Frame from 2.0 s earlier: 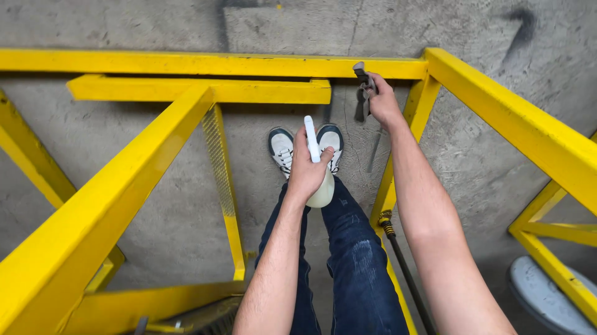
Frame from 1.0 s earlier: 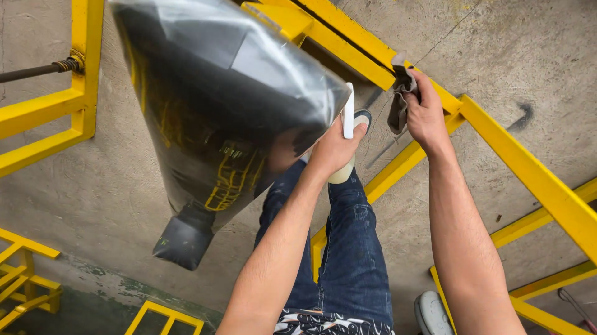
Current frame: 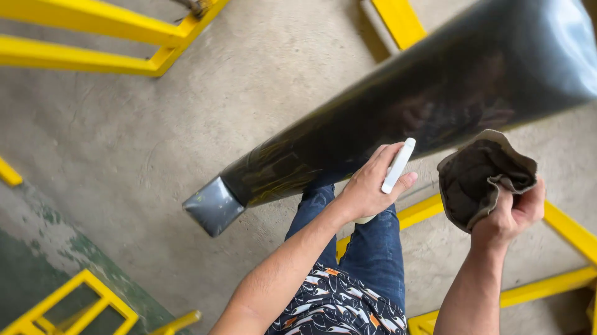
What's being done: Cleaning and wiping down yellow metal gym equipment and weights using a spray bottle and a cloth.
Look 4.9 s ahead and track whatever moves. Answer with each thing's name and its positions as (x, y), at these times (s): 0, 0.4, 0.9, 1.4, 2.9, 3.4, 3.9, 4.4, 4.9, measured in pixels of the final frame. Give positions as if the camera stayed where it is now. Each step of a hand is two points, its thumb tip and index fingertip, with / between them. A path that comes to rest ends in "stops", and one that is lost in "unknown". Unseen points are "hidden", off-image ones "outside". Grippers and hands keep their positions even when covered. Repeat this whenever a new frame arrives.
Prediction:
spray bottle with white trigger head: (390, 178) (315, 176) (283, 211) (219, 263) outside outside outside outside outside
gray-brown cleaning cloth: (483, 179) (394, 126) (319, 135) (206, 206) outside outside outside outside outside
left hand: (416, 175)/(404, 144) (331, 157)/(313, 133) (278, 195)/(271, 180) (204, 253)/(205, 240) outside outside outside outside outside
right hand: (503, 186)/(507, 169) (413, 125)/(410, 115) (324, 129)/(319, 123) (205, 201)/(194, 194) outside/(13, 329) outside outside outside outside

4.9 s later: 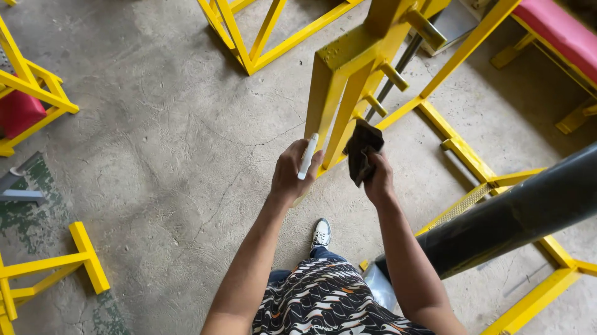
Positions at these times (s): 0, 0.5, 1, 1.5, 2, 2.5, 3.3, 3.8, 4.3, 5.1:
spray bottle with white trigger head: (303, 170) (292, 149) (284, 139) (270, 138) (266, 137) (262, 140) (266, 174) (279, 188) (276, 196) (268, 186)
gray-brown cleaning cloth: (363, 149) (336, 113) (343, 112) (324, 132) (321, 129) (308, 118) (309, 144) (315, 141) (314, 167) (305, 149)
left hand: (321, 151)/(314, 150) (306, 133)/(296, 116) (303, 124)/(299, 108) (289, 127)/(291, 115) (282, 125)/(282, 112) (274, 127)/(272, 113) (271, 158)/(265, 148) (284, 177)/(280, 170) (281, 189)/(279, 182) (274, 176)/(274, 169)
right hand: (372, 153)/(366, 142) (335, 116)/(334, 114) (342, 113)/(335, 107) (342, 120)/(327, 119) (305, 132)/(325, 124) (310, 133)/(292, 116) (316, 152)/(302, 142) (306, 147)/(301, 138) (304, 169)/(304, 161) (299, 159)/(297, 149)

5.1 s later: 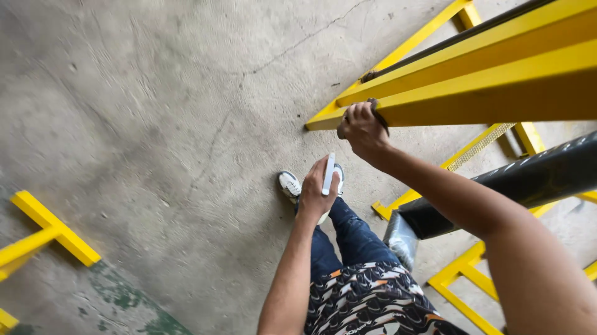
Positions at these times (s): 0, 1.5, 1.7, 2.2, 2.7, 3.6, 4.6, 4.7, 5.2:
spray bottle with white trigger head: (326, 185) (475, 187) (504, 189) (567, 199) (563, 193) (577, 167) outside (593, 174) outside
gray-brown cleaning cloth: (368, 115) (485, 87) (497, 80) (555, 112) (479, 91) (583, 68) outside outside outside
left hand: (336, 172)/(328, 155) (516, 175)/(487, 145) (546, 176)/(517, 147) outside/(584, 152) outside/(572, 145) outside outside outside outside
right hand: (357, 131)/(354, 115) (480, 98)/(497, 69) (488, 95)/(494, 74) (552, 129)/(549, 100) (469, 81)/(460, 90) (591, 81)/outside outside outside outside

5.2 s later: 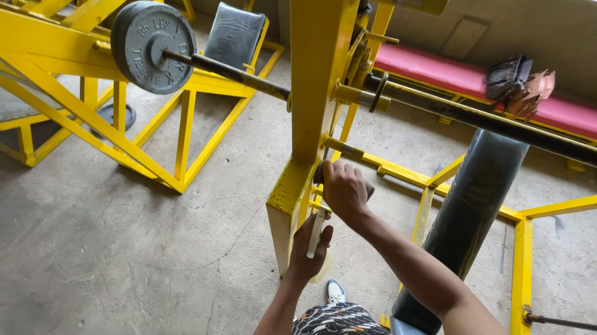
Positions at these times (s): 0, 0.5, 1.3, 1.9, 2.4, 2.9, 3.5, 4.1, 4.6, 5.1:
spray bottle with white trigger head: (317, 245) (312, 254) (315, 270) (303, 288) (298, 294) (312, 270) (316, 259) (311, 262) (309, 266) (307, 280)
gray-brown cleaning cloth: (338, 177) (330, 188) (315, 195) (321, 198) (319, 254) (308, 218) (305, 223) (302, 229) (301, 233) (307, 219)
left hand: (330, 228)/(328, 216) (323, 239)/(316, 232) (320, 250)/(313, 248) (314, 271)/(308, 266) (314, 281)/(308, 271) (322, 267)/(315, 250) (322, 257)/(317, 244) (316, 259)/(309, 248) (315, 261)/(307, 251) (313, 272)/(309, 262)
right hand: (327, 183)/(328, 168) (318, 212)/(304, 206) (312, 215)/(311, 204) (308, 214)/(302, 210) (321, 250)/(317, 243) (310, 235)/(312, 215) (304, 229)/(307, 217) (299, 240)/(305, 225) (300, 243)/(301, 228) (305, 226)/(311, 211)

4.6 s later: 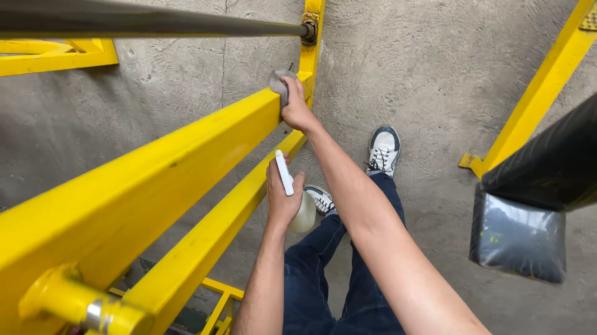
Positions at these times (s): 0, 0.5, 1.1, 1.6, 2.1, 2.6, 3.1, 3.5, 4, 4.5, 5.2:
spray bottle with white trigger head: (292, 190) (278, 245) outside outside outside outside outside outside outside (45, 286) (145, 198)
gray-brown cleaning cloth: (282, 87) (218, 137) (143, 244) outside outside (52, 329) (129, 268) outside (212, 220) (189, 238) (270, 166)
left hand: (301, 175)/(284, 155) (287, 228)/(276, 205) outside/(235, 306) outside outside outside outside outside outside (48, 301)/(61, 273) (149, 203)/(161, 184)
right hand: (286, 109)/(280, 79) (228, 150)/(213, 116) (172, 268)/(135, 233) outside outside outside/(93, 324) (145, 291)/(139, 260) outside (199, 228)/(199, 204) (177, 225)/(178, 213) (260, 153)/(266, 143)

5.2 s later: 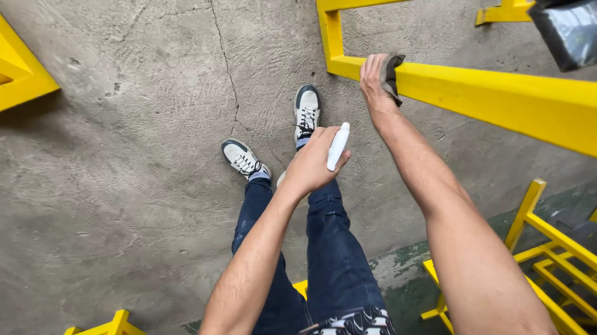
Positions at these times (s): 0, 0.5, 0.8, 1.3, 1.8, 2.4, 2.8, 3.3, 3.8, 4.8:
spray bottle with white trigger head: (332, 155) (320, 128) (329, 133) (331, 100) (313, 59) outside (301, 8) (342, 53) (378, 70) (475, 215)
gray-brown cleaning cloth: (392, 76) (362, 70) (394, 72) (347, 44) outside outside outside outside outside outside
left hand: (350, 153)/(342, 128) (336, 124)/(325, 102) (346, 124)/(335, 102) (353, 93)/(336, 69) (330, 51)/(314, 30) outside (320, 3)/outside (358, 53)/(348, 19) (396, 72)/(389, 23) (593, 182)/outside
right hand: (370, 71)/(377, 54) (348, 88)/(344, 68) (369, 77)/(369, 58) (334, 56)/(329, 47) outside outside (358, 2)/outside outside outside outside

